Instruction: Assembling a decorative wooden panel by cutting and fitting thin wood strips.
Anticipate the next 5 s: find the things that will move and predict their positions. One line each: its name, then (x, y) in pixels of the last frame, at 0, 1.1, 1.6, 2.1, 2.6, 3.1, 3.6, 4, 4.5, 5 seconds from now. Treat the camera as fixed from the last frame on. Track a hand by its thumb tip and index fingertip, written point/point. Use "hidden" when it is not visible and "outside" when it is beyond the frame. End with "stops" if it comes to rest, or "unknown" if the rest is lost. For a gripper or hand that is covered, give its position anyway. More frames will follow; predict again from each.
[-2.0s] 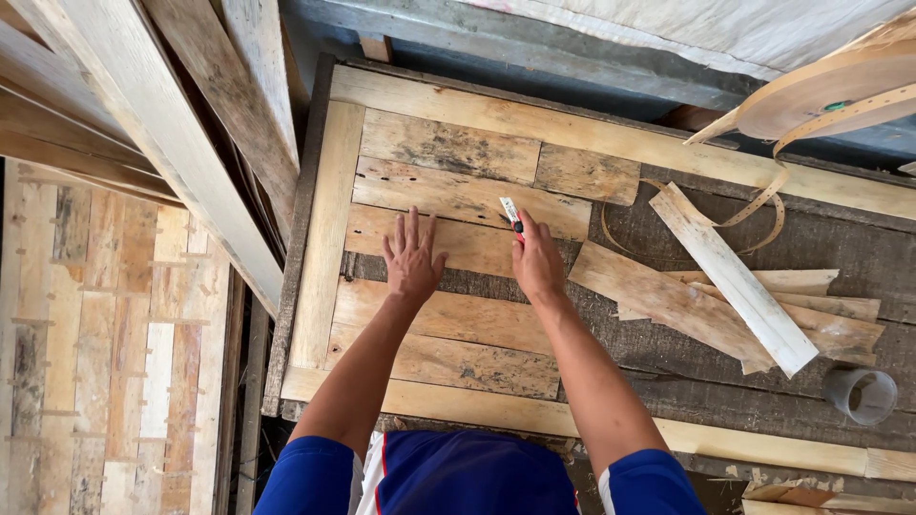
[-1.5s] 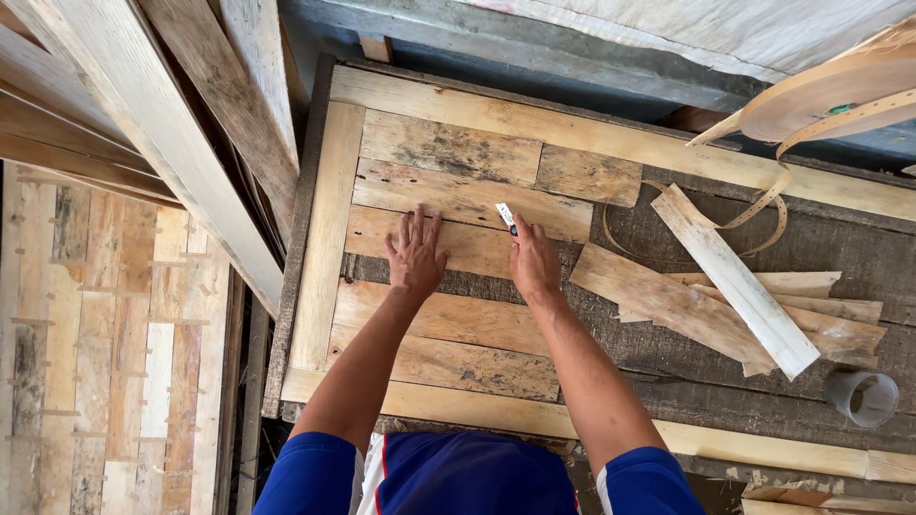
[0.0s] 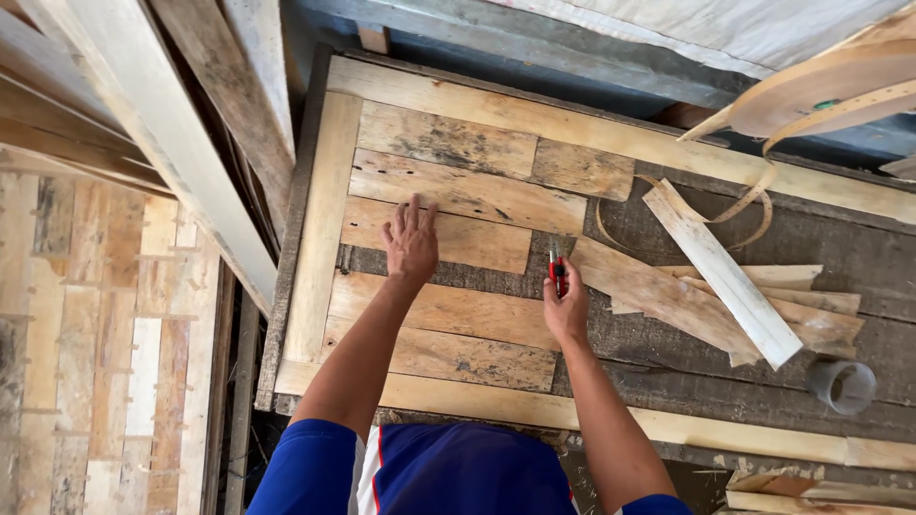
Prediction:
red utility knife: (557, 270) (631, 320) (725, 273) (719, 260) (710, 299) (685, 321) (658, 318) (626, 328) (552, 334) (504, 288)
pale whitish wood strip: (723, 275) (723, 275) (723, 275) (721, 262) (706, 304) (642, 317) (614, 328) (589, 329) (510, 320) (460, 296)
left hand: (430, 234)/(432, 202) (551, 307)/(546, 305) (635, 291)/(628, 277) (637, 286)/(625, 271) (655, 281)/(637, 274) (619, 288)/(616, 293) (594, 310)/(594, 311) (565, 310)/(553, 306) (464, 298)/(469, 304) (410, 282)/(416, 292)
right hand: (547, 278)/(564, 258) (622, 318)/(633, 317) (716, 277)/(736, 267) (709, 268)/(738, 243) (696, 308)/(717, 288) (666, 333)/(678, 314) (644, 327)/(645, 320) (610, 337)/(621, 334) (534, 339)/(544, 325) (494, 293)/(503, 294)

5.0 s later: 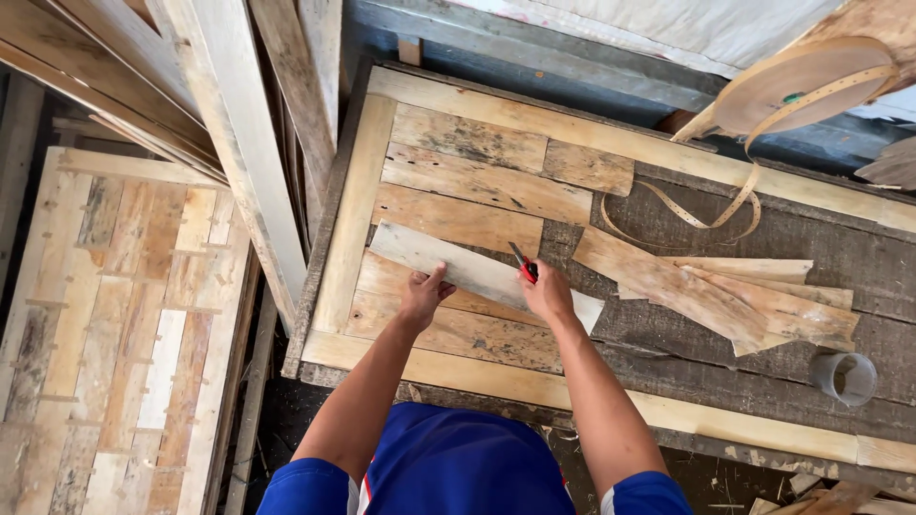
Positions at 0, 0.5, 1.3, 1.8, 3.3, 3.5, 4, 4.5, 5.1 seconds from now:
red utility knife: (527, 267) (517, 233) (501, 236) (501, 241) (515, 245) (515, 242) (514, 238) (515, 240) (519, 245)
pale whitish wood strip: (487, 278) (482, 247) (473, 250) stops
left hand: (442, 263)/(447, 273) (429, 276)/(420, 257) (425, 290)/(418, 252) stops
right hand: (518, 272)/(525, 274) (507, 239)/(520, 239) (495, 242)/(505, 243) (495, 246)/(506, 248) (514, 252)/(521, 245) stops

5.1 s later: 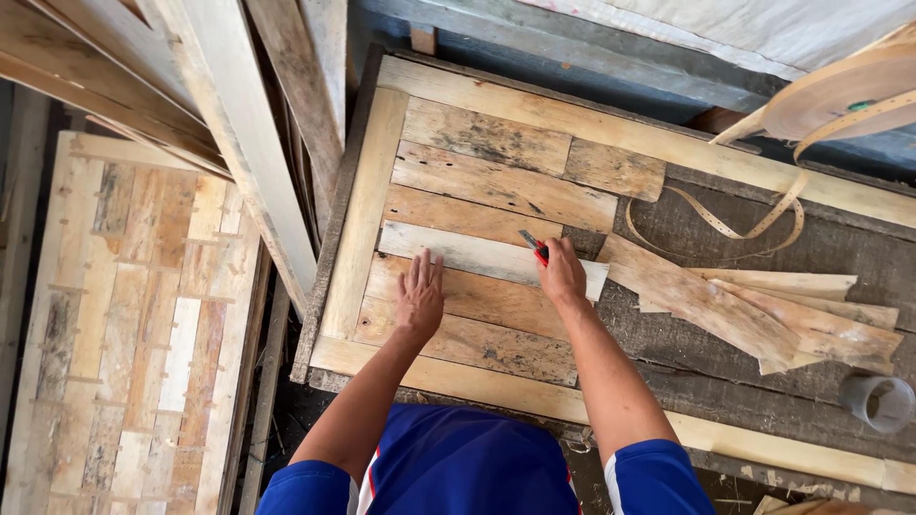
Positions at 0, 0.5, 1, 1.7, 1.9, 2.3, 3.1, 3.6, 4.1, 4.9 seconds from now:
red utility knife: (540, 250) (589, 245) (623, 272) (550, 251) (489, 242) (443, 231) (410, 229) stops
right hand: (537, 258)/(544, 245) (576, 244)/(590, 241) (611, 270)/(625, 269) (539, 254)/(548, 250) (482, 252)/(490, 238) (446, 242)/(441, 217) (431, 241)/(409, 219) (431, 238)/(408, 221) (432, 237)/(408, 221) (439, 237)/(414, 222)

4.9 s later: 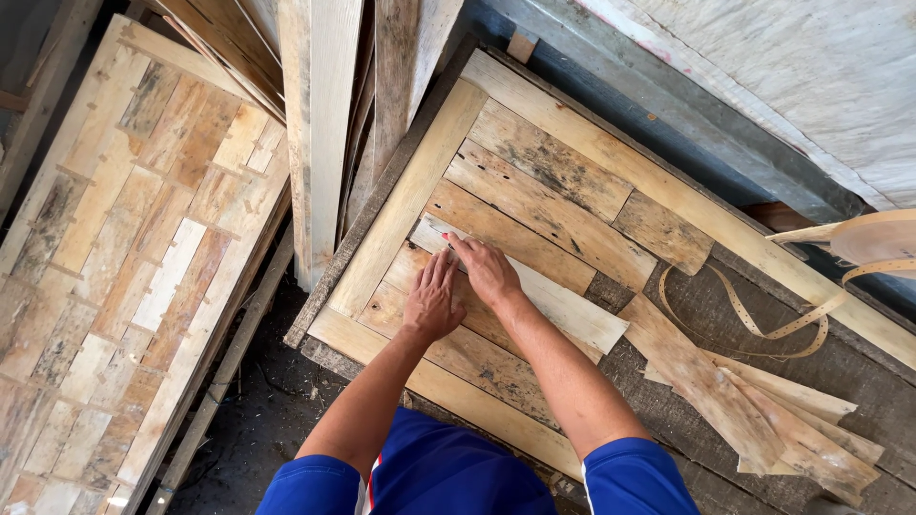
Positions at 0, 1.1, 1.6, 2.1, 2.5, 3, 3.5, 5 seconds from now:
red utility knife: (449, 240) (463, 248) (471, 251) (478, 257) (484, 261) (496, 268) (494, 268) (503, 270)
left hand: (460, 308)/(452, 258) (462, 306)/(453, 257) (463, 306)/(453, 256) (463, 306)/(454, 257) (462, 305)/(453, 256) (462, 305)/(452, 256) (467, 282)/(450, 245) (466, 284)/(456, 239)
right hand: (472, 255)/(452, 231) (488, 264)/(466, 240) (496, 268)/(473, 243) (505, 273)/(480, 248) (515, 280)/(486, 253) (525, 286)/(499, 261) (524, 285)/(495, 259) (532, 284)/(507, 260)

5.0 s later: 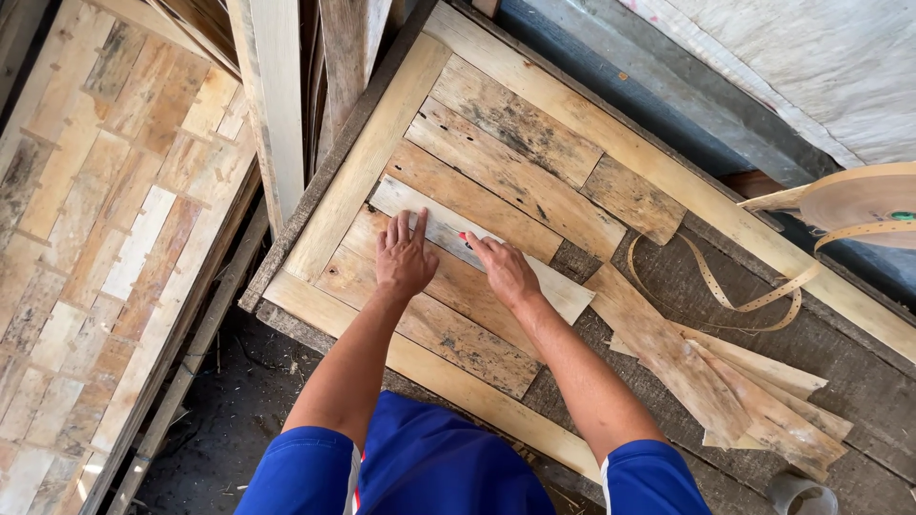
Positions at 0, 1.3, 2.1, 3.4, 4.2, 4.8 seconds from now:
red utility knife: (467, 240) (484, 259) (495, 265) (527, 282) (525, 281) (538, 289)
left hand: (429, 255)/(419, 208) (456, 261)/(451, 224) (462, 265)/(454, 228) (460, 263)/(454, 224) (501, 280)/(489, 242) (502, 281)/(490, 243)
right hand: (496, 255)/(470, 230) (515, 276)/(489, 251) (528, 286)/(499, 257) (558, 301)/(530, 274) (555, 299)/(528, 273) (566, 309)/(541, 282)

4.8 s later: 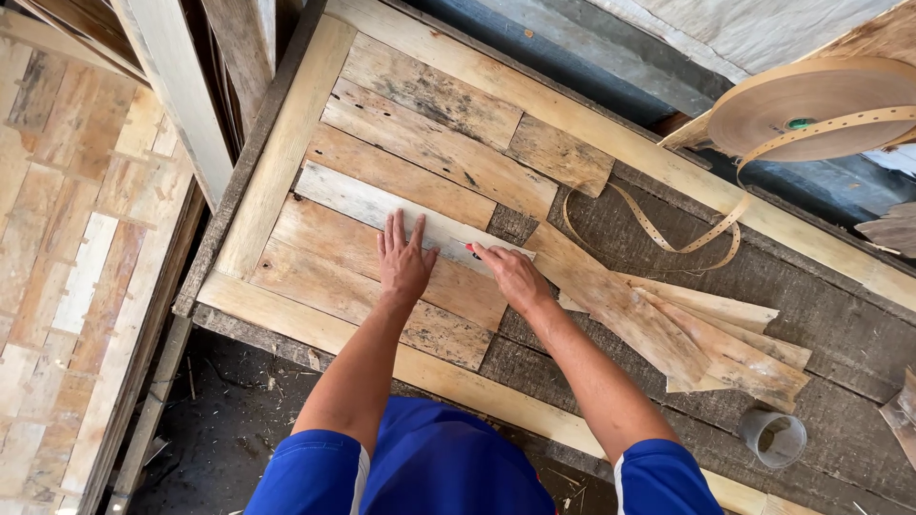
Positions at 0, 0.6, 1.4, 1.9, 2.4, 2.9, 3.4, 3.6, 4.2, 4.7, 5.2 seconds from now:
red utility knife: (472, 250) (495, 262) (544, 284) (532, 270) (426, 221) (377, 176) (371, 159) stops
left hand: (438, 249)/(420, 213) (438, 249)/(420, 214) (436, 250)/(419, 214) (424, 251)/(409, 213) (397, 252)/(391, 216) (384, 246)/(375, 209) (383, 248)/(375, 211) (383, 247)/(375, 213) (382, 239)/(365, 223) (376, 193)/(380, 199) (378, 202)/(381, 205)
right hand: (504, 266)/(475, 243) (523, 276)/(495, 254) (561, 305)/(540, 276) (542, 286)/(536, 258) (443, 233)/(446, 220) (403, 198)/(404, 185) (398, 191)/(398, 178) (388, 205)/(388, 186) (388, 177)/(393, 177) (400, 179)/(402, 178) (391, 192)/(394, 195)

